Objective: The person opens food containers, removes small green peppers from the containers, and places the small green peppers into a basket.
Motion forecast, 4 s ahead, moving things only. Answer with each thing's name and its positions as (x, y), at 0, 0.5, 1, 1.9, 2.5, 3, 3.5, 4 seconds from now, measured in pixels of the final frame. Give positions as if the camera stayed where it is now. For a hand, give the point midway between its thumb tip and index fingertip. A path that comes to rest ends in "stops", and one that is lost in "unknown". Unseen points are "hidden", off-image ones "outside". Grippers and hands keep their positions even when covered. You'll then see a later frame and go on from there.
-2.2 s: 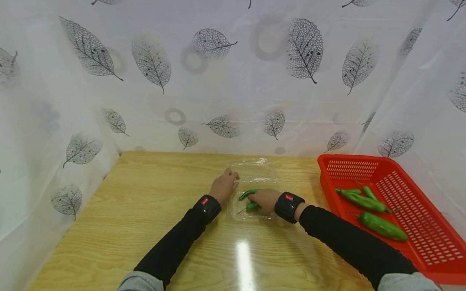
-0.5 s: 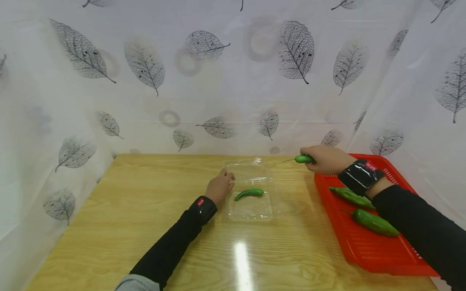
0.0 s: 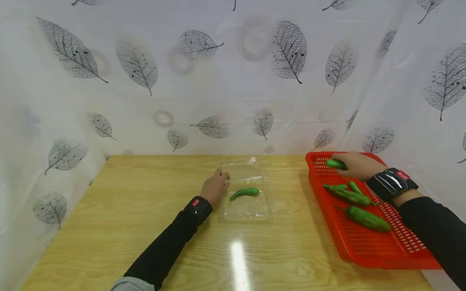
small green pepper: (337, 164) (351, 182) (340, 195) (336, 200) (335, 201) (335, 202) (340, 208) (348, 225)
right hand: (337, 171) (348, 190) (333, 200) (330, 202) (329, 203) (326, 205) (334, 211) (333, 221)

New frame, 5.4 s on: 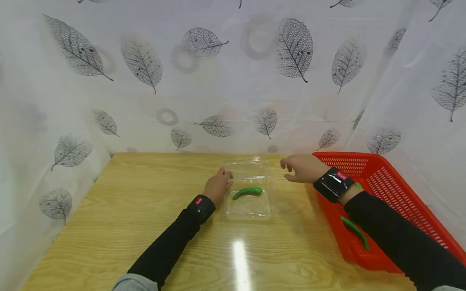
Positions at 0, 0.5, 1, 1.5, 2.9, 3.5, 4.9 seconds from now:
small green pepper: (248, 191) (248, 191) (244, 192) (244, 196) (244, 201) (244, 196) (344, 159)
right hand: (285, 174) (251, 189) (246, 193) (246, 197) (246, 203) (249, 199) (343, 167)

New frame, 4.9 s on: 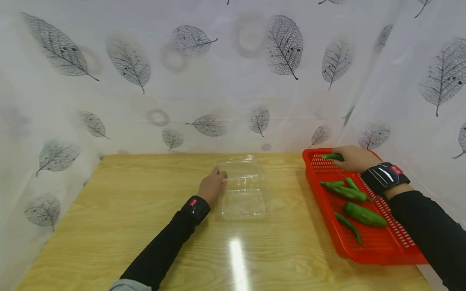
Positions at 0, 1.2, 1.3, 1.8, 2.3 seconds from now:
small green pepper: (335, 156) (334, 189) (334, 190) (330, 194) (335, 202)
right hand: (335, 164) (330, 194) (329, 195) (324, 197) unknown

